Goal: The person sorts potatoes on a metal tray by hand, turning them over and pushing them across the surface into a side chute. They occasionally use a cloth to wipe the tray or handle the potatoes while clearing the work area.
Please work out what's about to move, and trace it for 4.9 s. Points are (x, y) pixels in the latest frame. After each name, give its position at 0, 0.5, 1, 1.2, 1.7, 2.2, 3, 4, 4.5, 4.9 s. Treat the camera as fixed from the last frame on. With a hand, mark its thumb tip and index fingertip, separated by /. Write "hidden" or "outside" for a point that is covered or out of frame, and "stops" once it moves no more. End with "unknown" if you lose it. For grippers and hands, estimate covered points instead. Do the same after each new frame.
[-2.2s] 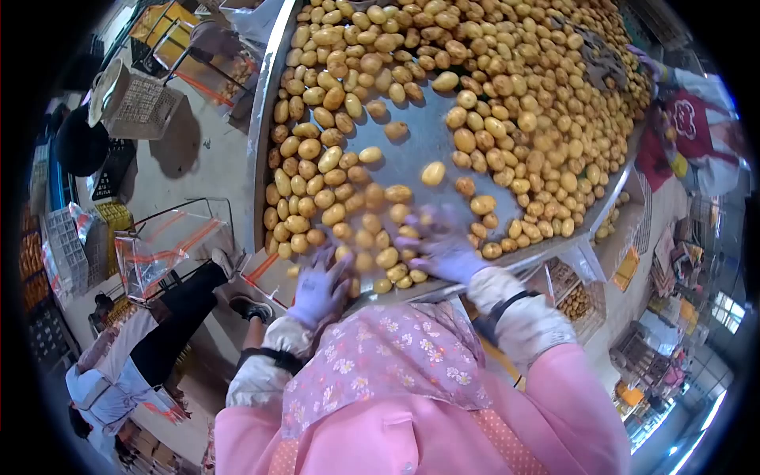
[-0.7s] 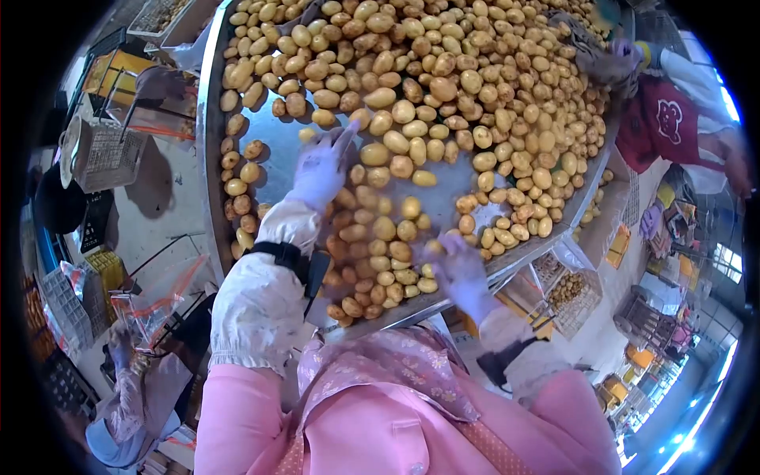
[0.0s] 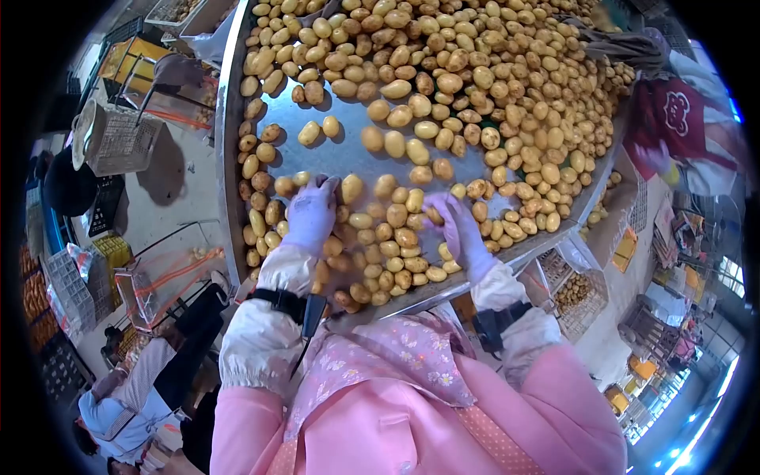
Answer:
small yellow potato: (433, 216) (478, 301) hidden hidden hidden hidden hidden hidden hidden hidden
left hand: (327, 195)/(331, 178) (400, 306)/(419, 286) (367, 227)/(375, 207) (361, 248)/(362, 219) (323, 292)/(328, 270) (326, 291)/(326, 284) (350, 297)/(360, 275) (406, 275)/(416, 249) (320, 270)/(304, 243) (348, 200)/(351, 166)
right hand: (437, 202)/(427, 203) (489, 282)/(487, 269) (428, 206)/(425, 196) (423, 221)/(421, 204) (535, 285)/(555, 267) (441, 190)/(443, 170) (430, 237)/(435, 213) (415, 256)/(410, 241) (533, 259)/(552, 244) (452, 166)/(457, 142)

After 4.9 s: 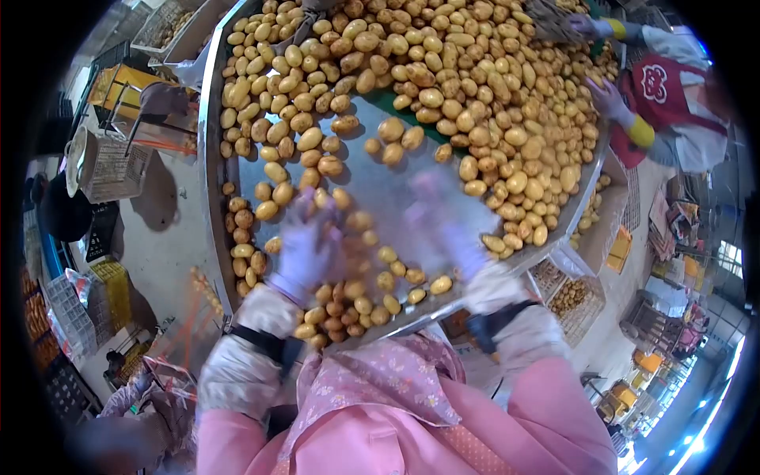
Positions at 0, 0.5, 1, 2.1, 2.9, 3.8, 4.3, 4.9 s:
left hand: (328, 232)/(328, 198) (355, 119)/(348, 98) (341, 320)/(348, 296) (377, 337)/(390, 319) (279, 272)/(280, 254) (317, 297)/(331, 284) (318, 321)/(326, 302) (292, 250)/(289, 223)
right hand: (430, 189)/(435, 164) (412, 142)/(427, 103) (407, 292)/(408, 270) (395, 260)/(404, 232) (381, 276)/(370, 263) (486, 314)/(494, 299) (486, 250)/(492, 244) (407, 106)/(415, 80)

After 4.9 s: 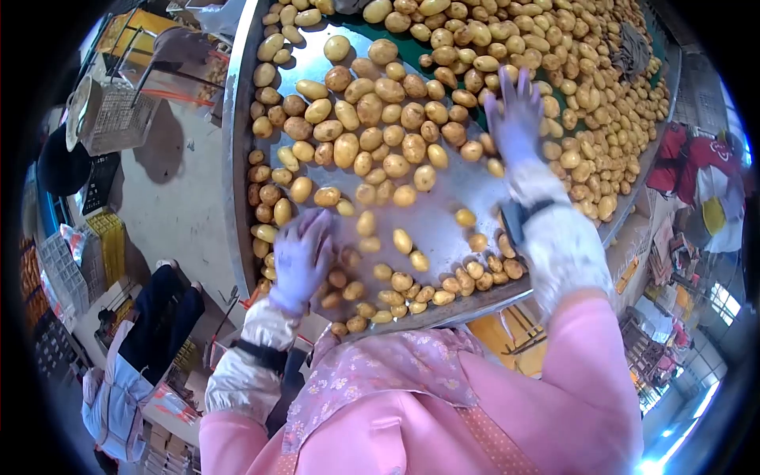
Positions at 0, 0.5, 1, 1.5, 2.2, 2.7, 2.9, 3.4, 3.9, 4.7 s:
left hand: (332, 242)/(332, 212) (354, 229)/(364, 208) (367, 206)/(380, 184) (396, 332)/(406, 315) (329, 302)/(322, 275) (305, 147)/(296, 121) (357, 260)/(356, 226) (363, 301)/(374, 278) (397, 301)/(400, 275) (330, 283)/(335, 269)
right hand: (479, 103)/(493, 77) (450, 267)/(444, 241) (452, 301)/(453, 279) (494, 305)/(491, 294) (419, 279)/(405, 255) (327, 157)/(319, 123) (430, 201)/(441, 167) (404, 274)/(400, 262) (420, 279)/(421, 265) (427, 276)/(437, 255)

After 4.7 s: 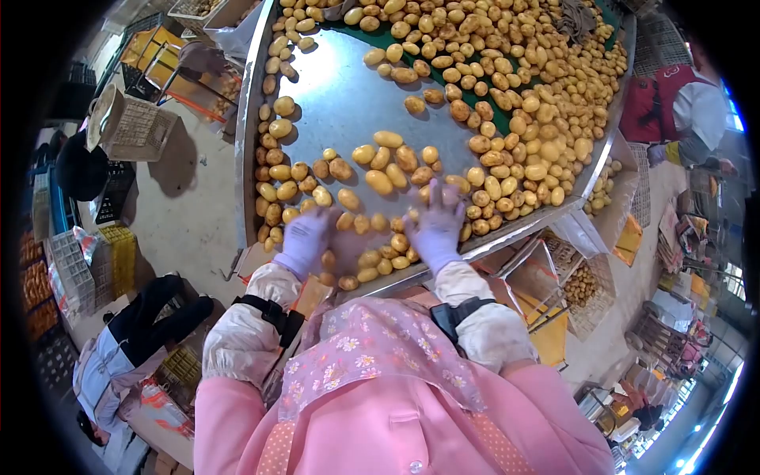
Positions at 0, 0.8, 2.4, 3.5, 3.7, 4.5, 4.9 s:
left hand: (322, 226)/(327, 212) (399, 244)/(407, 218) (453, 20)/(450, 6) (325, 229)/(317, 199) (353, 236)/(356, 218) (340, 268)/(351, 251) (358, 260)/(367, 241)
right hand: (414, 216)/(421, 194) (423, 210)/(421, 201) (533, 42)/(543, 38) (380, 191)/(372, 186) (399, 185)/(392, 178) (530, 282)/(533, 270) (400, 230)/(391, 210)

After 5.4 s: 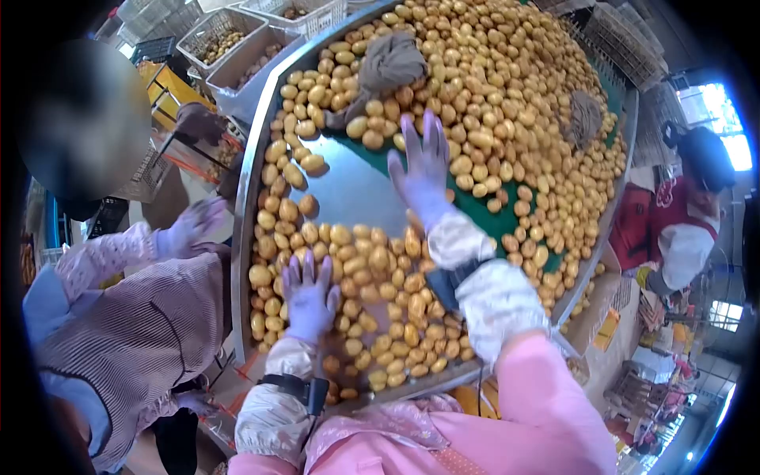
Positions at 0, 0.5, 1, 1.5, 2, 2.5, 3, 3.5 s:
large grey-brown cloth: (389, 65) (405, 128) (433, 320) (430, 311) (404, 321) (445, 292) (417, 248) (419, 248)
left hand: (330, 289)/(324, 261) (346, 284)/(338, 264) (344, 352)/(355, 337) (220, 327)/(252, 322) (247, 371)/(237, 358) (391, 333)/(396, 309) (375, 260)/(372, 234) (381, 255)/(374, 250)
right hand: (393, 155)/(410, 118) (423, 136)/(409, 126) (515, 349)/(503, 333) (618, 374)/(608, 356) (500, 378)/(498, 371) (418, 310)/(411, 289) (381, 242)/(376, 219) (408, 249)/(410, 240)

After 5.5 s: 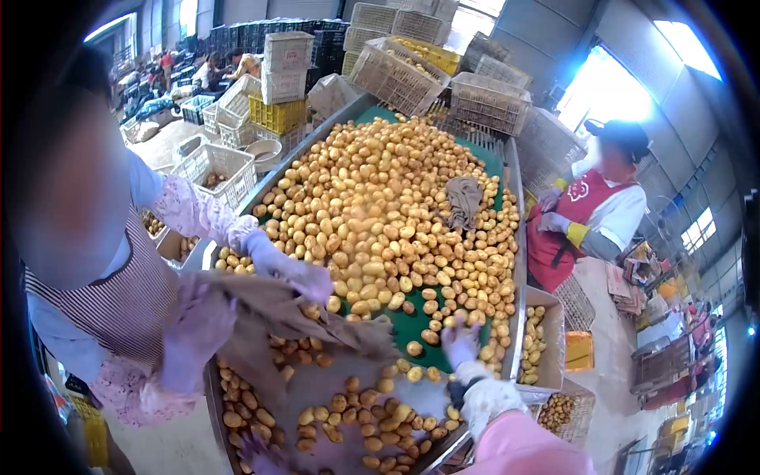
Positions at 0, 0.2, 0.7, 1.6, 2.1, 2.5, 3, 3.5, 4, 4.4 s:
left hand: (269, 443)/(253, 429) (328, 474)/(314, 456) outside outside outside/(305, 470) outside outside (296, 470)/(290, 456) outside outside
right hand: (439, 327)/(451, 313) (377, 396)/(380, 371) (457, 428)/(465, 406) (337, 210)/(343, 191) (345, 292)/(338, 277) (425, 324)/(415, 318) (348, 339)/(346, 312) (446, 431)/(443, 411) (415, 438)/(423, 417) (418, 440)/(426, 423)

